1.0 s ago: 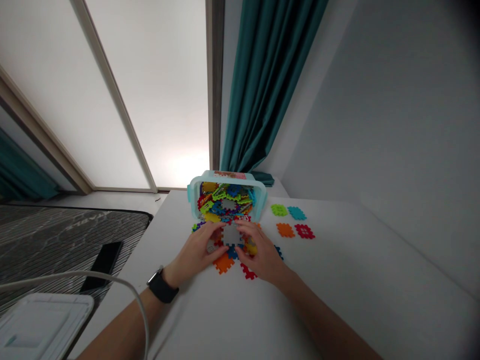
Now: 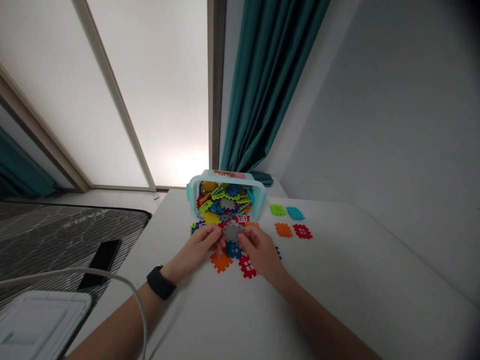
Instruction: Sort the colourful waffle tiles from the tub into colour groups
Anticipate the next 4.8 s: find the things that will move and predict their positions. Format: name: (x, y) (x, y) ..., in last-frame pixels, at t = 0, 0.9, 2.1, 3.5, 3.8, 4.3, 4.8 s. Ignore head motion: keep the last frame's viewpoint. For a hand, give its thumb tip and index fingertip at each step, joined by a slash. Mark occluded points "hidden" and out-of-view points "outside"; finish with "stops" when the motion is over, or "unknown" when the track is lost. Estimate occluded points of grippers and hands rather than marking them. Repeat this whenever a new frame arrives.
grey square waffle tile: (233, 232) (233, 235) (261, 234) (313, 213) (314, 212) stops
left hand: (224, 230)/(224, 241) (225, 237)/(224, 237) (247, 238)/(249, 235) (282, 255)/(285, 262) (282, 252)/(285, 259) (282, 252)/(285, 259) (267, 241)/(270, 246)
right hand: (238, 235)/(240, 243) (242, 229)/(232, 237) (266, 242)/(261, 232) (318, 219)/(309, 215) (320, 220)/(310, 215) (320, 220)/(310, 215) (308, 215)/(299, 211)

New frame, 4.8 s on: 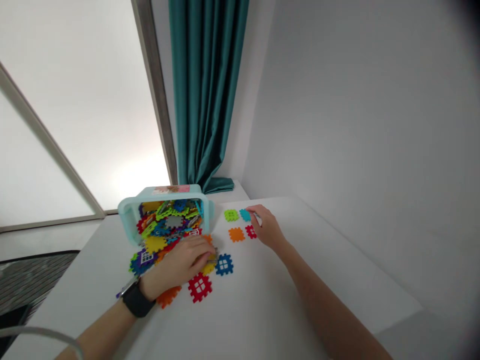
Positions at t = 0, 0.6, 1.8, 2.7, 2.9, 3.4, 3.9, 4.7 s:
blue window waffle tile: (182, 274) (182, 274) (184, 261) (178, 264) (176, 262) (179, 259) (177, 264) (176, 265)
left hand: (210, 255)/(215, 260) (159, 262)/(166, 262) (177, 277)/(174, 265) (162, 273)/(172, 267) (157, 270)/(165, 262) (172, 276)/(170, 252) (167, 272)/(169, 267) (165, 258)/(166, 272)
right hand: (252, 216)/(245, 214) (187, 252)/(179, 253) (201, 265)/(198, 254) (183, 260)/(191, 252) (183, 261)/(189, 246) (187, 263)/(187, 247) (186, 269)/(179, 267) (190, 269)/(178, 273)

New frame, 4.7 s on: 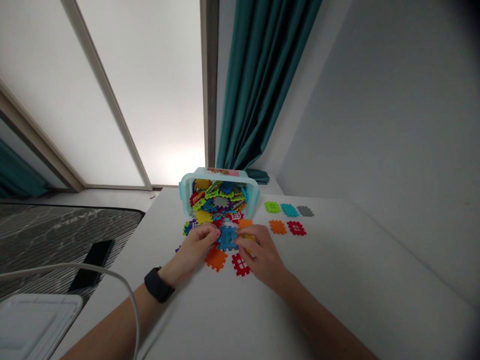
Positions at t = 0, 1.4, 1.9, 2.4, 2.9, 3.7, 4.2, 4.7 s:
blue window waffle tile: (228, 238) (230, 234) (254, 235) (317, 235) (315, 229) stops
left hand: (222, 230)/(220, 242) (227, 235)/(222, 246) (244, 245)/(243, 228) (294, 251)/(300, 239) (304, 256)/(307, 239) (305, 253)/(304, 237) (294, 242)/(296, 236) (228, 224)/(230, 225)
right hand: (242, 244)/(232, 245) (237, 248)/(231, 235) (262, 246)/(254, 234) (322, 247)/(313, 234) (324, 236)/(313, 231) (319, 235)/(312, 229) (317, 233)/(309, 226) (262, 225)/(255, 222)

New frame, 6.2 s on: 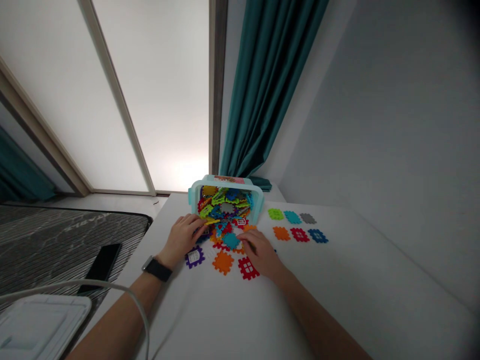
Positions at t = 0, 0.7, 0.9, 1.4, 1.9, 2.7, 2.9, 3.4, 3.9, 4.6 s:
yellow square waffle tile: (211, 222) (232, 230) (231, 229) (219, 221) (224, 229) (236, 241) (238, 241) (238, 237) (231, 238) (236, 240)
yellow square waffle tile: hidden (236, 240) (237, 243) (245, 235) (238, 244) hidden hidden hidden hidden hidden
left hand: (207, 227)/(207, 226) (229, 226)/(225, 232) (227, 228)/(223, 233) (215, 222)/(211, 225) (219, 232)/(219, 232) (233, 252)/(234, 229) (232, 251)/(235, 231) (229, 238)/(229, 231) (225, 231)/(222, 234) (232, 250)/(231, 233)
right hand: (245, 242)/(237, 241) (241, 240)/(241, 242) (241, 239)/(243, 248) (251, 238)/(247, 238) (249, 245)/(241, 235) (242, 240)/(242, 228) (244, 241)/(240, 232) (245, 238)/(249, 237) (239, 251)/(237, 239) (244, 251)/(238, 241)

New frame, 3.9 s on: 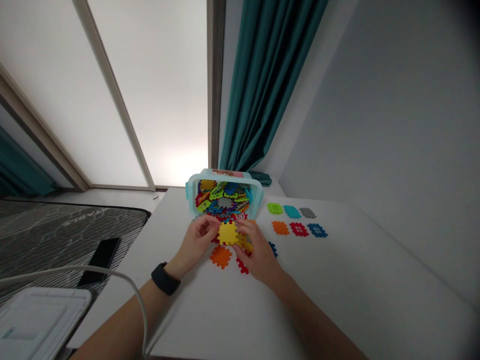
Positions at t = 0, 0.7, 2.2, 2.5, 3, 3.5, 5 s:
yellow square waffle tile: (229, 233) (233, 235) (236, 236) (236, 240) (235, 240) (291, 244) (287, 249)
left hand: (222, 225)/(219, 229) (229, 245)/(228, 228) (226, 241)/(228, 232) (230, 242)/(232, 233) (233, 252)/(231, 239) (266, 266)/(275, 253) (276, 262)/(284, 257)
right hand: (236, 246)/(235, 233) (241, 246)/(236, 235) (241, 232)/(237, 238) (243, 239)/(234, 238) (238, 252)/(233, 240) (295, 254)/(288, 245) (299, 260)/(291, 256)

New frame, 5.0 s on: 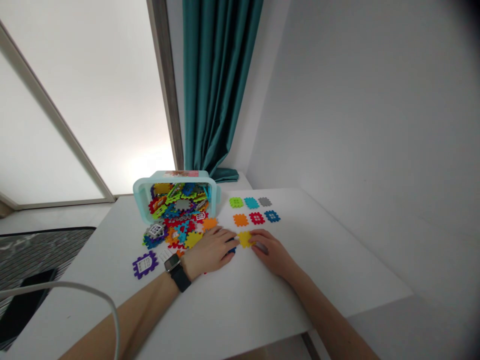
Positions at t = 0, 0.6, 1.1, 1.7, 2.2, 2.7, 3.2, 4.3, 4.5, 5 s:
blue window waffle tile: (231, 248) (231, 248) (226, 245) (228, 252) (191, 240) (190, 240) (186, 239) (185, 236) (185, 236) (186, 241)
left hand: (234, 254)/(241, 248) (199, 241)/(207, 238) (178, 245)/(185, 243) (178, 246)/(186, 246) (184, 251)/(186, 240) (186, 248)/(183, 252) (184, 254)/(183, 232) (181, 250)/(178, 228) (181, 251)/(178, 230) (181, 240)/(178, 249)
right hand: (255, 247)/(249, 245) (236, 238)/(230, 237) (229, 247)/(222, 239) (237, 259)/(229, 248) (201, 249)/(194, 233) (196, 234)/(198, 233) (197, 239)/(193, 229) (198, 243)/(187, 235) (198, 243)/(188, 237) (192, 235)/(196, 239)

